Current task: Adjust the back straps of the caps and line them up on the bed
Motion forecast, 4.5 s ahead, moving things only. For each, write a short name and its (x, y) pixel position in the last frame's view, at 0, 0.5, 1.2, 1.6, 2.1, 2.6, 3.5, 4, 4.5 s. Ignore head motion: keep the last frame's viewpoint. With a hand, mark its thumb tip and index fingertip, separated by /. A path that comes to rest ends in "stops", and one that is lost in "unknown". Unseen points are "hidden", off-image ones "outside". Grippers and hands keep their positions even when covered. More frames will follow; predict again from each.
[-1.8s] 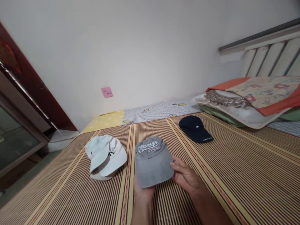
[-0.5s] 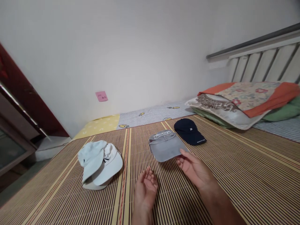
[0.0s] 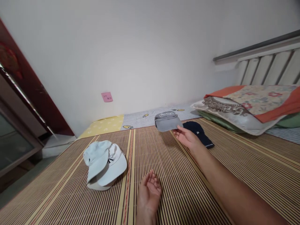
gray cap with white lettering: (168, 121) (171, 138) (173, 139) stops
left hand: (150, 174)/(151, 171) (152, 174)/(153, 171) (153, 174)/(155, 172) (154, 174)/(156, 172) (154, 174)/(156, 172) (157, 175)/(158, 172) (160, 176)/(158, 175) stops
right hand: (175, 127)/(177, 126) (180, 142)/(178, 142) (182, 147)/(182, 147) (181, 149)/(185, 144) (181, 151)/(182, 147) (180, 150)/(184, 149) (182, 153)/(178, 150) (180, 154)/(177, 152) (188, 149)/(187, 150)

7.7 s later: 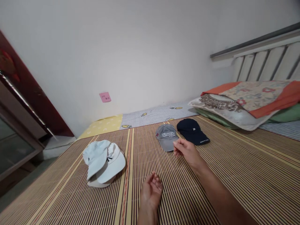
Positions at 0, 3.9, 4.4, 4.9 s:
left hand: (153, 173)/(153, 173) (78, 198)/(83, 192) (83, 180)/(91, 175) (89, 165)/(93, 164)
right hand: (172, 143)/(175, 149) (167, 194)/(173, 202) (167, 193)/(171, 200) (167, 192)/(170, 198)

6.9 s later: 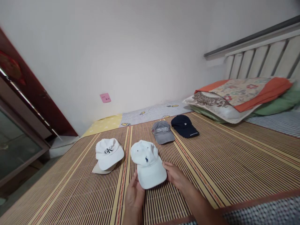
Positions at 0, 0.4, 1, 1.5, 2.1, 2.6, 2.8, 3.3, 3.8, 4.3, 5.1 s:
pale blue polo cap: (148, 163) (150, 170) (150, 176) (151, 181) (153, 183) (153, 183) (153, 184) (152, 185) stops
left hand: (138, 173)/(138, 165) (143, 178)/(141, 169) (140, 173)/(141, 168) (139, 171)/(144, 167) (139, 173)/(141, 170) (141, 173)/(143, 169) (141, 174)/(143, 171) (137, 173)/(136, 171) (137, 175)/(137, 169) (135, 172)/(137, 165) (132, 172)/(131, 164)
right hand: (161, 162)/(159, 162) (164, 154)/(158, 157) (160, 161)/(158, 161) (160, 159)/(157, 160) (160, 157)/(154, 156) (162, 155)/(156, 157) (160, 158)/(156, 159) (160, 159)/(158, 159) (161, 158)/(158, 159) (162, 157)/(159, 156) (166, 157)/(162, 157)

